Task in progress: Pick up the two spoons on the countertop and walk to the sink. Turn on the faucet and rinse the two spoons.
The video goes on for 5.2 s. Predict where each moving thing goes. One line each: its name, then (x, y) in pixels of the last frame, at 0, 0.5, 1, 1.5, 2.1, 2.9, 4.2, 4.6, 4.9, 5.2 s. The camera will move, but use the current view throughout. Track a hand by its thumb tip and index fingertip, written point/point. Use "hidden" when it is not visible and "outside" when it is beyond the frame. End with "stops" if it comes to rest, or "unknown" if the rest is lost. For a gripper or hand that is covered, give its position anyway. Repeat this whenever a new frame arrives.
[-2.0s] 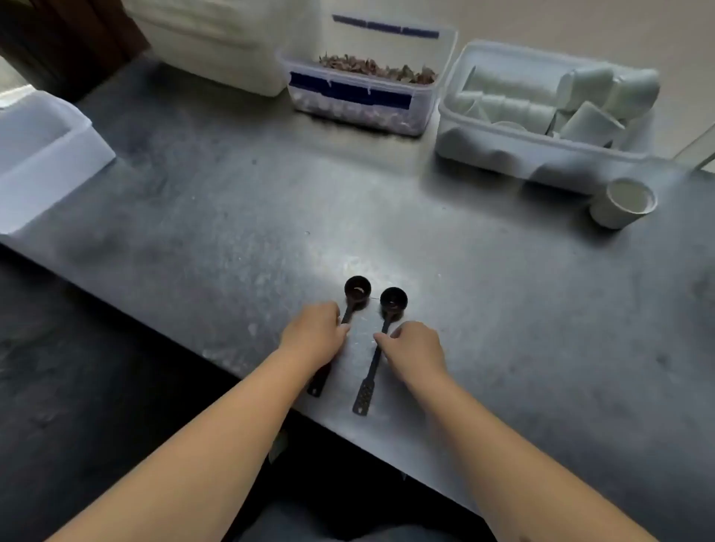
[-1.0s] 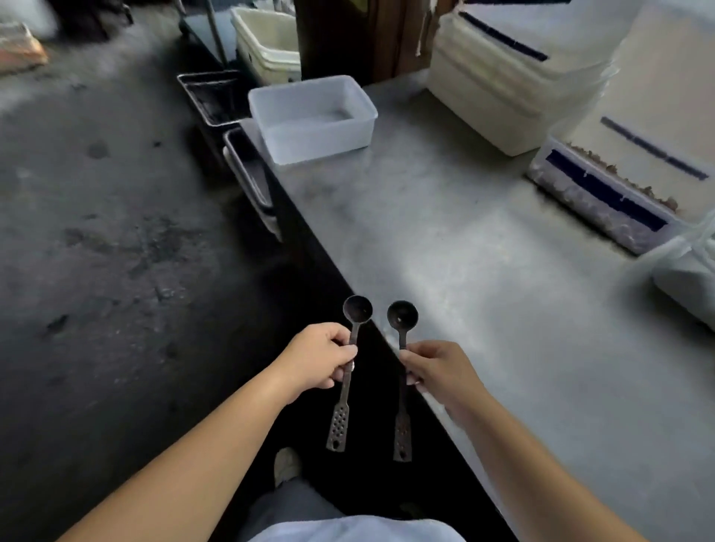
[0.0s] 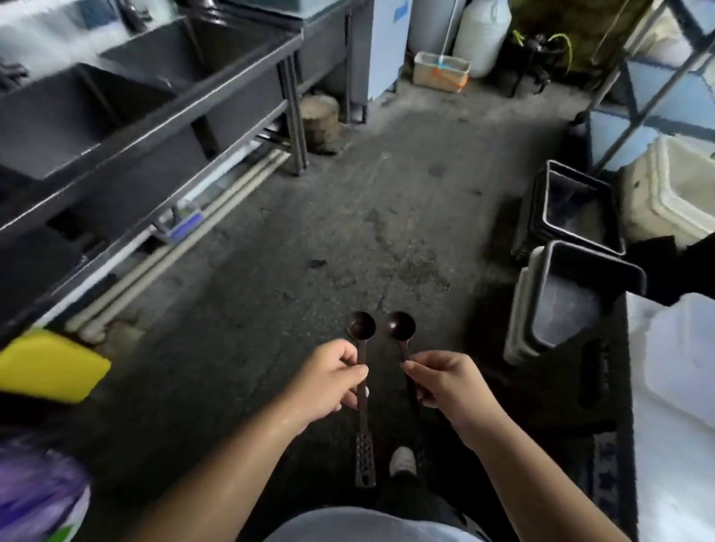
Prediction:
dark brown measuring spoon: (363, 399) (297, 281) (146, 189) (88, 111) (49, 62) (94, 159) stops
dark brown measuring spoon: (412, 393) (339, 268) (174, 172) (103, 90) (63, 47) (117, 147) (101, 128) stops
left hand: (361, 368)/(357, 371) (293, 275)/(292, 278) (160, 199)/(158, 201) (102, 132)/(99, 129) (66, 90)/(64, 87) (108, 182)/(102, 175) (9, 57)/outside (12, 65)/outside stops
right hand: (402, 364)/(397, 375) (325, 269)/(329, 280) (190, 195)/(186, 200) (119, 124)/(124, 129) (84, 84)/(81, 82) (134, 161)/(131, 159) (22, 67)/(24, 66) (27, 76)/(32, 83) stops

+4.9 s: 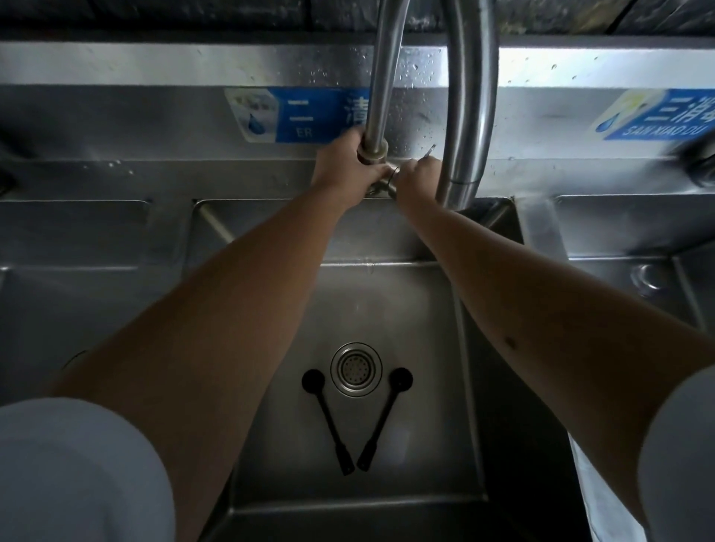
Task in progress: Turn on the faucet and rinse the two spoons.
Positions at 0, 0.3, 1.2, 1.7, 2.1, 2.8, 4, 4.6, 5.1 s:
dark brown measuring spoon: (383, 419) (383, 419) (382, 420) (387, 438) (427, 460) (423, 448) (437, 414) (430, 466) (428, 327)
steel faucet lever handle: (421, 161) (422, 161) (410, 174) stops
left hand: (391, 167)/(380, 141) (391, 169)/(380, 141) (378, 398)/(379, 392) (382, 404)/(390, 408) (405, 391)/(413, 393) (406, 376)/(427, 390) (413, 342)/(436, 346) (422, 404)/(432, 413) (426, 282)/(443, 268)
right hand: (407, 170)/(405, 173) (405, 170)/(404, 180) (391, 391)/(393, 401) (381, 410)/(377, 417) (403, 421)/(395, 426) (405, 396)/(387, 399) (416, 377)/(397, 357) (418, 425)/(402, 427) (420, 298)/(404, 286)

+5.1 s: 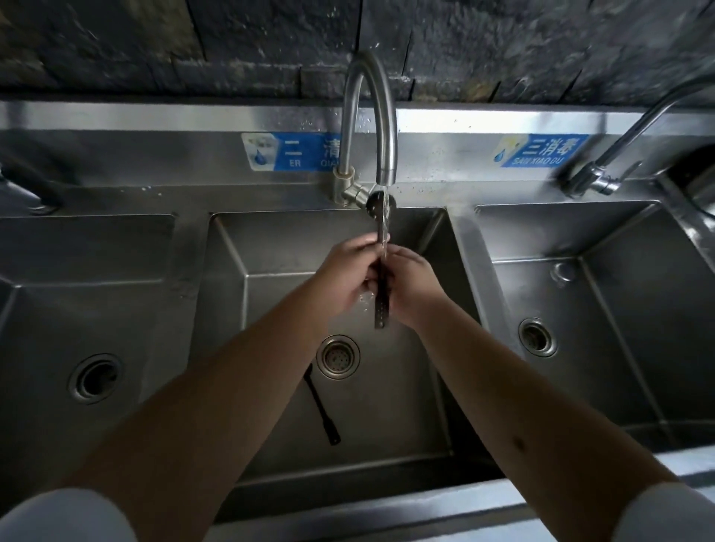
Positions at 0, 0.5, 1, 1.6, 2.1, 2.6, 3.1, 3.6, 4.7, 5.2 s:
dark brown measuring spoon: (317, 402) (317, 402) (317, 402) (317, 402) (317, 402) (317, 402) (317, 402) (317, 402) (339, 398) (379, 385)
dark brown measuring spoon: (382, 260) (392, 310) (436, 401) (581, 361) (530, 391) (526, 394) (534, 369) stops
left hand: (383, 248)/(393, 239) (389, 293)/(402, 290) (434, 380)/(437, 384) (578, 353)/(586, 348) (537, 384)/(533, 382) (532, 381)/(524, 379) (533, 310)/(527, 291) (353, 359)/(347, 346) (334, 381)/(338, 382) (371, 363)/(373, 361)
right hand: (380, 258)/(369, 252) (389, 302)/(376, 299) (432, 390)/(421, 398) (576, 363)/(575, 363) (536, 390)/(534, 393) (533, 388)/(537, 398) (533, 335)/(543, 309) (372, 360)/(374, 336) (339, 392)/(333, 394) (374, 375)/(372, 382)

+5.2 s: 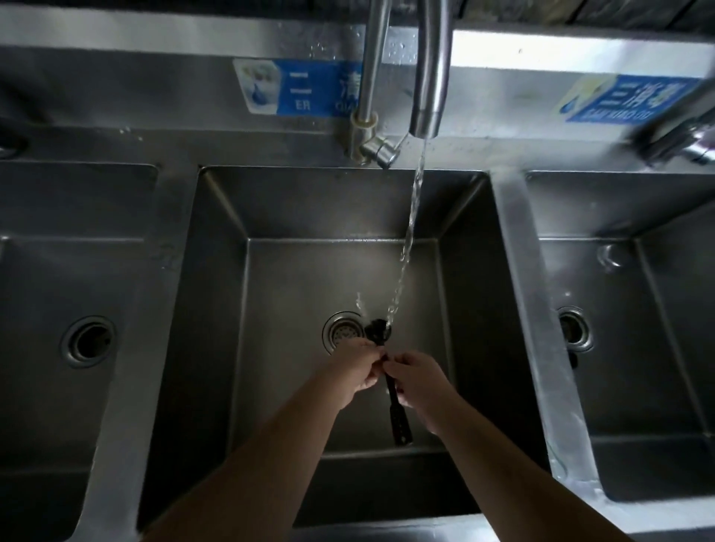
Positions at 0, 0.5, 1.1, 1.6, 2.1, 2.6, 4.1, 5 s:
dark brown measuring spoon: (390, 382) (398, 384) (394, 364) (391, 286) (394, 250) (398, 369) (404, 364) (443, 424)
left hand: (382, 355)/(384, 354) (385, 336)/(393, 326) (388, 319)/(408, 326) (392, 266)/(408, 253) (396, 225)/(414, 219) (393, 343)/(405, 345) (404, 338)/(406, 342) (439, 394)/(449, 394)
right hand: (384, 369)/(382, 377) (392, 367)/(392, 371) (393, 350)/(383, 349) (389, 280)/(382, 272) (391, 246)/(380, 242) (393, 359)/(377, 356) (401, 350)/(384, 357) (437, 409)/(423, 415)

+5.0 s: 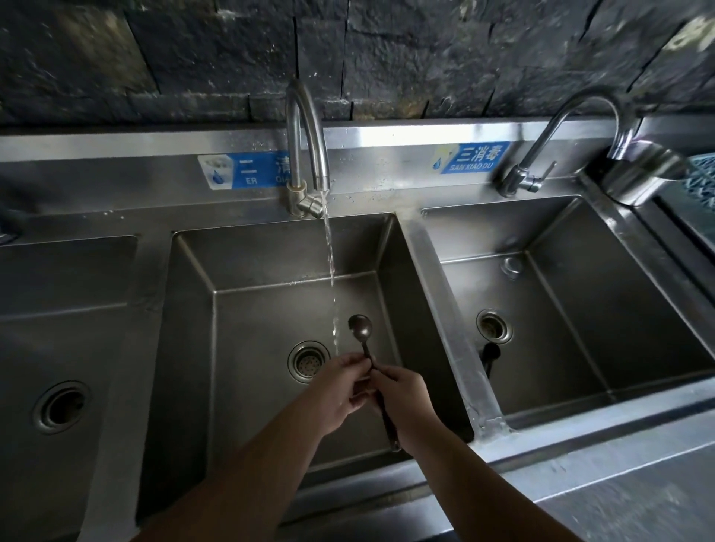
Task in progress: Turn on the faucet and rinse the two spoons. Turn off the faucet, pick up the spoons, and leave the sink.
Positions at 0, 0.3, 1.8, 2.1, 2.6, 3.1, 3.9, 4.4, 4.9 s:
dark brown measuring spoon: (375, 383) (407, 374) (472, 360) (478, 343) stops
left hand: (371, 365)/(378, 362) (409, 352)/(409, 355) (474, 354)/(465, 351) (499, 319)/(487, 312) (397, 306)/(363, 290) (317, 296)/(290, 276) (307, 198)/(302, 183) (295, 222)/(303, 182) (305, 224)/(305, 179)
right hand: (370, 375)/(360, 380) (408, 363)/(398, 363) (480, 362)/(481, 370) (503, 327)/(496, 333) (396, 321)/(396, 288) (315, 310)/(318, 277) unknown

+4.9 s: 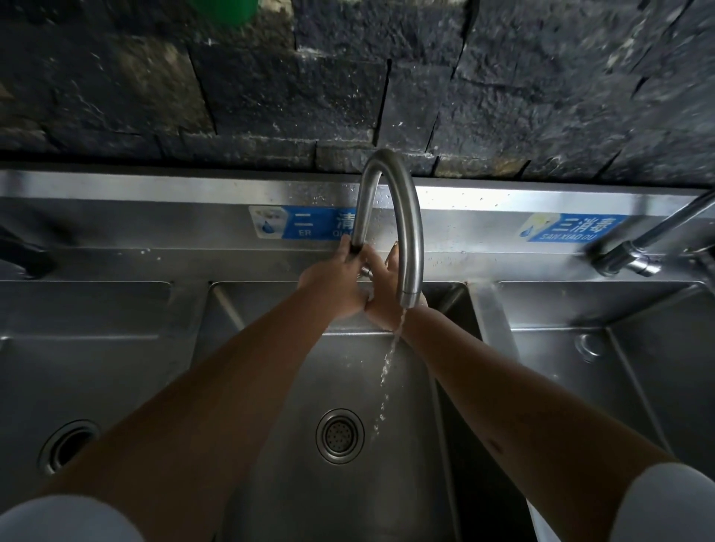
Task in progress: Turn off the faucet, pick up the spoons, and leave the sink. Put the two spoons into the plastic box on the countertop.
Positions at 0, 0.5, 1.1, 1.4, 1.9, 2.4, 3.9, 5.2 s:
dark brown measuring spoon: (555, 462) (555, 462) (555, 462) (555, 462) (555, 462) (555, 462) (607, 476) hidden
dark brown measuring spoon: (574, 492) (574, 492) (574, 492) (574, 492) (574, 492) (574, 492) (680, 508) hidden
left hand: (363, 296)/(369, 242) (373, 341)/(359, 294) (400, 513)/(372, 412) outside/(387, 446) outside/(512, 437) (640, 499)/(600, 447) (620, 457)/(625, 449) unknown
right hand: (361, 287)/(362, 246) (368, 346)/(378, 289) outside/(418, 429) outside/(445, 465) outside/(564, 450) (628, 502)/(628, 472) (662, 481)/(654, 474) unknown

